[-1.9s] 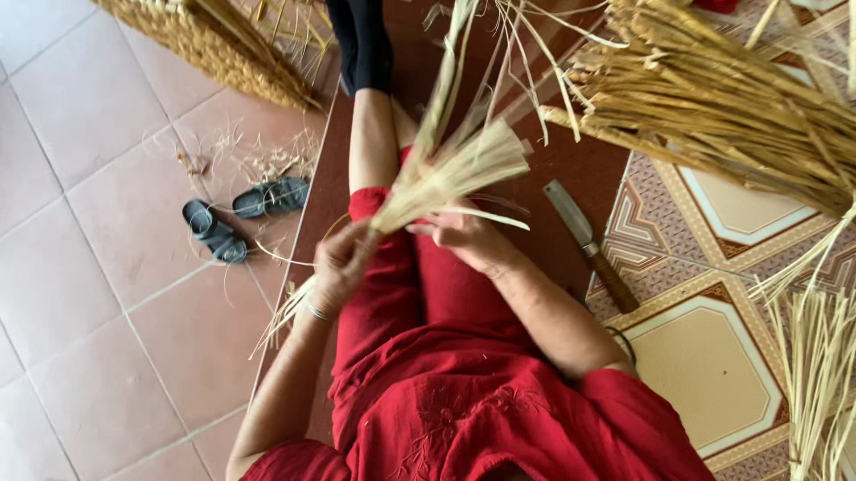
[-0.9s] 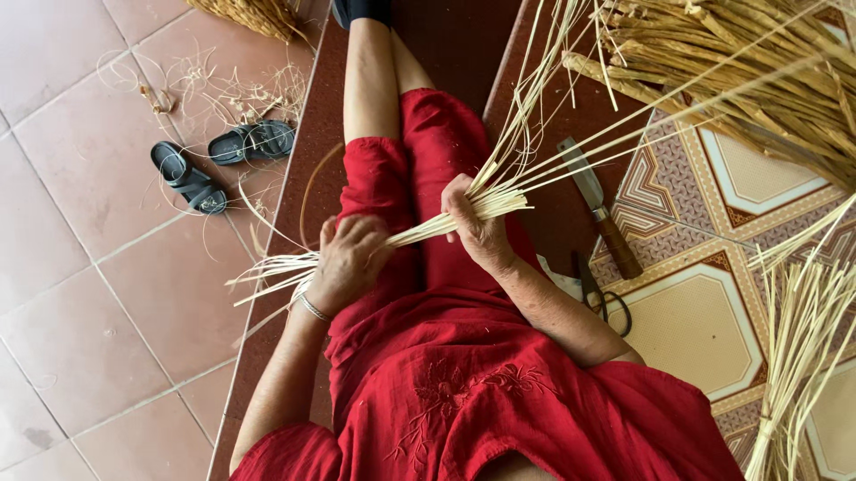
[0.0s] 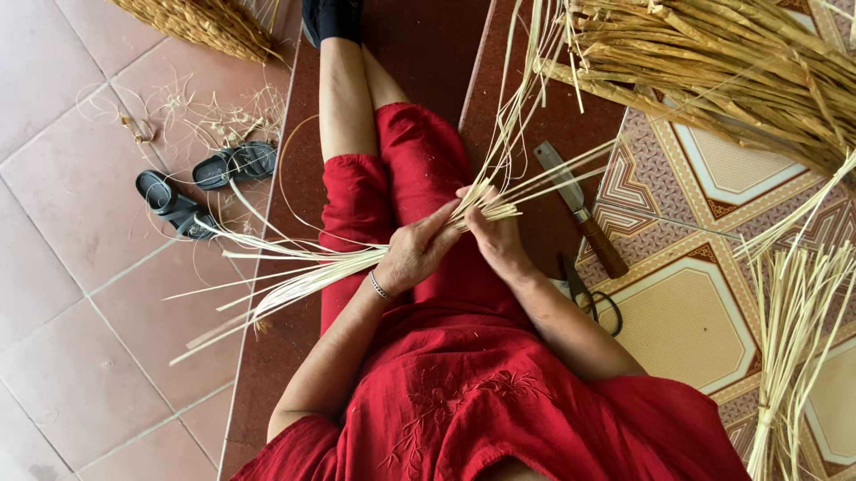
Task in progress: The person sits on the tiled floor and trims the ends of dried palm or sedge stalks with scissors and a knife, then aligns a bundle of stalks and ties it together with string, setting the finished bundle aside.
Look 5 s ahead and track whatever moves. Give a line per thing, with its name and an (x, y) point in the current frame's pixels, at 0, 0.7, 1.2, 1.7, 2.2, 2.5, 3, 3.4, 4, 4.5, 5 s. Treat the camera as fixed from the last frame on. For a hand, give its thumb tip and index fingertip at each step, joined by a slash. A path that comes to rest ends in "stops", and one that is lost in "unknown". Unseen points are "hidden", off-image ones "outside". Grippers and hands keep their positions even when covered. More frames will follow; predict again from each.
loose bundle of pale strips: (381, 254) (350, 284) (373, 238) (365, 214) (361, 216) (365, 216) (370, 217) stops
black metal scissors: (586, 299) (586, 299) (586, 299) (586, 299) (576, 303) (576, 308) (577, 254) (568, 227) stops
left hand: (458, 231)/(456, 198) (432, 272)/(431, 259) (454, 210)/(457, 202) (465, 185)/(468, 183) (468, 191)/(464, 190) (470, 191)/(467, 191) (474, 192)/(473, 190) stops
right hand: (468, 218)/(461, 195) (591, 97)/(532, 69) (798, 58)/(802, 39) (655, 206)/(652, 206) (552, 323)/(569, 307) (568, 330)/(582, 315) (559, 263)/(544, 250) (541, 232)/(532, 211) (539, 233)/(534, 210) (542, 229)/(531, 222) (538, 229)/(531, 227)

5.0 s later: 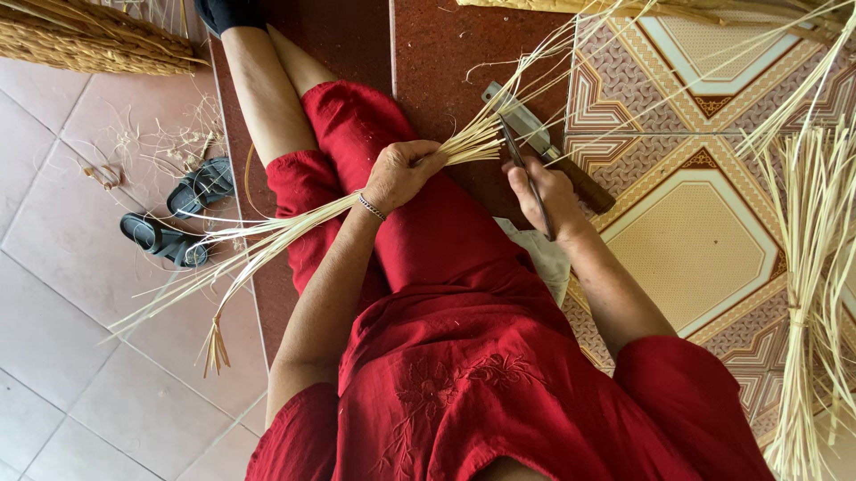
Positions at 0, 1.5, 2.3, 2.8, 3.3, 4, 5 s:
black metal scissors: (524, 171) (529, 160) (530, 161) (531, 162) (545, 163) (509, 141) (540, 136)
left hand: (443, 157)/(444, 151) (446, 164)/(448, 159) (447, 165)/(448, 160) (448, 164)/(450, 160) (454, 160)/(445, 151) (457, 147)/(457, 144) (458, 142)/(454, 134)
right hand: (516, 173)/(512, 169) (533, 158)/(519, 177) (523, 156)/(511, 152) (525, 157)/(516, 173) (549, 188)/(539, 160) (508, 172)/(515, 108) (548, 137)/(555, 105)

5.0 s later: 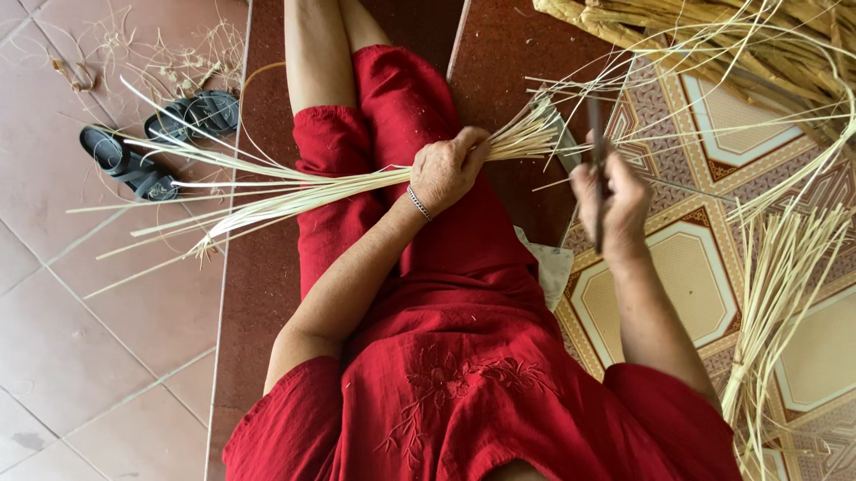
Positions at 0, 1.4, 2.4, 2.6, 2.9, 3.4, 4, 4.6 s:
loose bundle of pale strips: (372, 180) (374, 179) (375, 181) (374, 180) (371, 180) (372, 176) (387, 177) (410, 169)
black metal scissors: (597, 160) (527, 170) (517, 177) (525, 175) (542, 216) (547, 210) hidden hidden
left hand: (487, 146)/(485, 139) (486, 139)/(473, 128) (471, 137)/(469, 125) (471, 134)/(469, 123) (472, 131)/(469, 124) (468, 120)/(463, 119) (472, 118)/(466, 121) (270, 124)/(269, 131)
right hand: (577, 165)/(587, 137) (498, 192)/(526, 143) (492, 180)/(510, 155) (506, 182)/(520, 167) (524, 216)/(546, 194) (538, 221)/(553, 191) (511, 127)/(509, 122) (542, 116)/(537, 121)

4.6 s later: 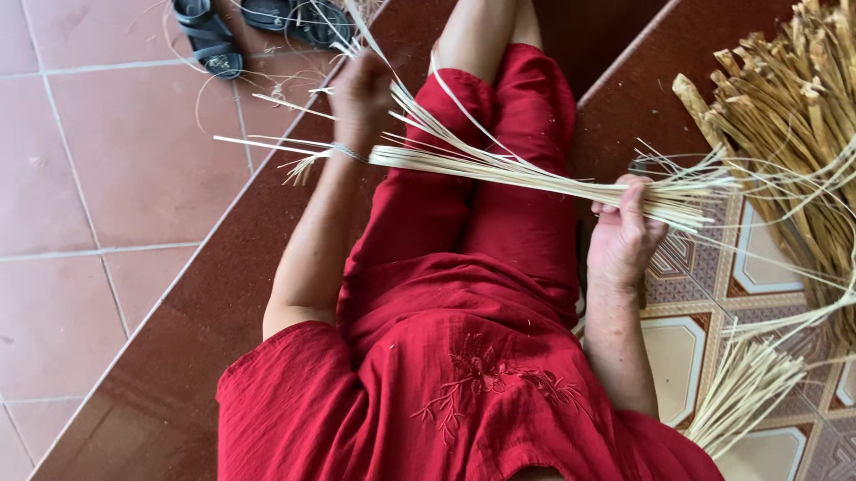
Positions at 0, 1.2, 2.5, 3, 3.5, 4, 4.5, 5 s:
loose bundle of pale strips: (495, 171) (503, 179) (515, 94) (413, 56) (464, 94) (408, 74) (288, 72) (420, 87)
left hand: (381, 66)/(381, 71) (480, 123)/(479, 118) (395, 159)/(393, 126) (378, 145)/(390, 152) (376, 178)/(368, 161) (382, 164)/(376, 161) (307, 148)/(306, 135) (352, 174)/(342, 153)
right hand: (639, 184)/(631, 186) (634, 182)/(628, 179) (788, 30)/(771, 43) (664, 32)/(611, 12) (471, 66)/(448, 41) (391, 162)/(383, 143) (576, 31)/(576, 20) (430, 123)/(400, 69)

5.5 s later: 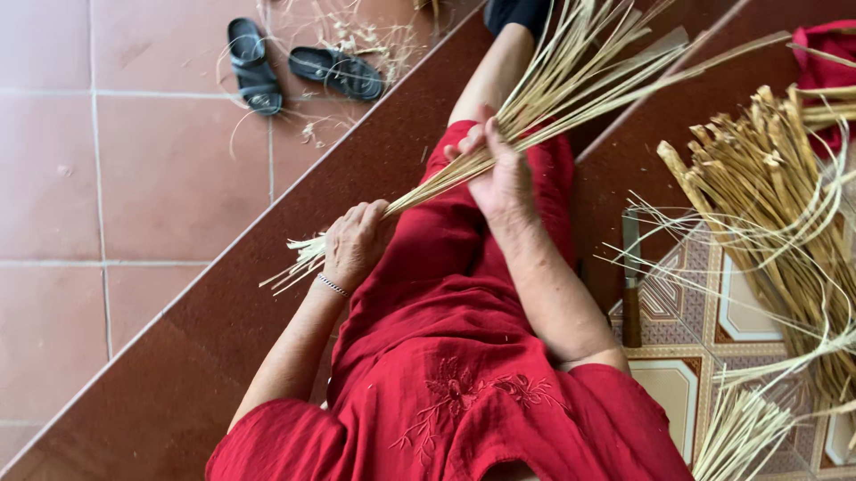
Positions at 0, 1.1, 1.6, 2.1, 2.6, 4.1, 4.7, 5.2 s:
loose bundle of pale strips: (488, 154) (523, 175) (519, 150) (508, 161) (509, 159) (511, 179) outside outside
tied bundle of pale strips: (738, 438) (738, 438) (738, 438) (738, 438) (738, 438) (738, 438) (738, 438) outside
left hand: (393, 221)/(385, 210) (381, 240)/(367, 230) (386, 221)/(401, 238) (403, 236)/(412, 235) (394, 257)/(401, 240) (414, 245)/(429, 218) (356, 118)/(355, 117) (359, 111)/(354, 115)
right hand: (499, 118)/(483, 108) (645, 111)/(617, 118) (678, 101)/(643, 93) (521, 149)/(492, 125) (521, 115)/(497, 142) (464, 213)/(446, 201) (607, 473)/outside outside

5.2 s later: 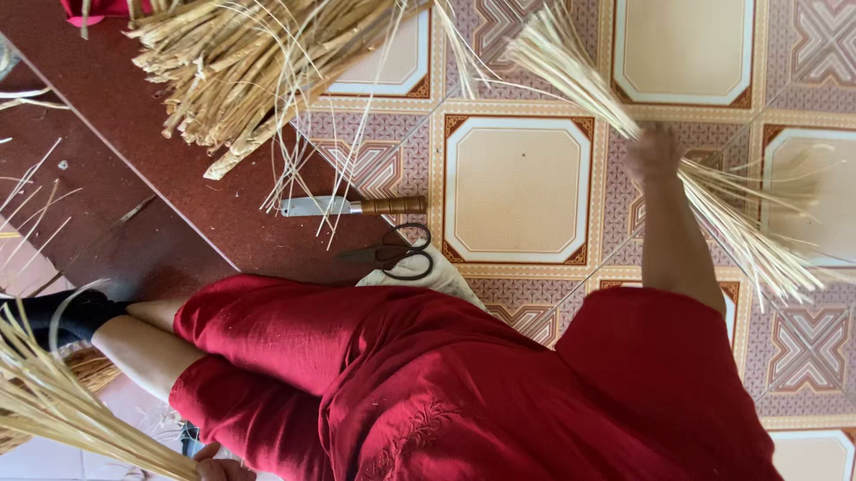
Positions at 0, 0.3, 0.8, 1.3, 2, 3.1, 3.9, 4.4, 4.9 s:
loose bundle of pale strips: (87, 421) (73, 453) outside outside (269, 315) (282, 303) (270, 303) (155, 460) outside
tied bundle of pale strips: (655, 150) (764, 127) (282, 23) (265, 327) (270, 346) (257, 356) (271, 337) (204, 425) outside
left hand: (211, 428)/(218, 429) (205, 437)/(216, 441) outside outside (250, 304)/(251, 310) (314, 312)/(278, 321) (285, 342)/(279, 344) (194, 444)/(182, 436) outside
right hand: (631, 130)/(647, 126) (741, 116)/(748, 108) (462, 4)/outside (274, 409)/(270, 407) (313, 356)/(280, 369) (323, 340)/(318, 342) (265, 315)/(223, 274) (249, 390)/(248, 401) (243, 473)/outside

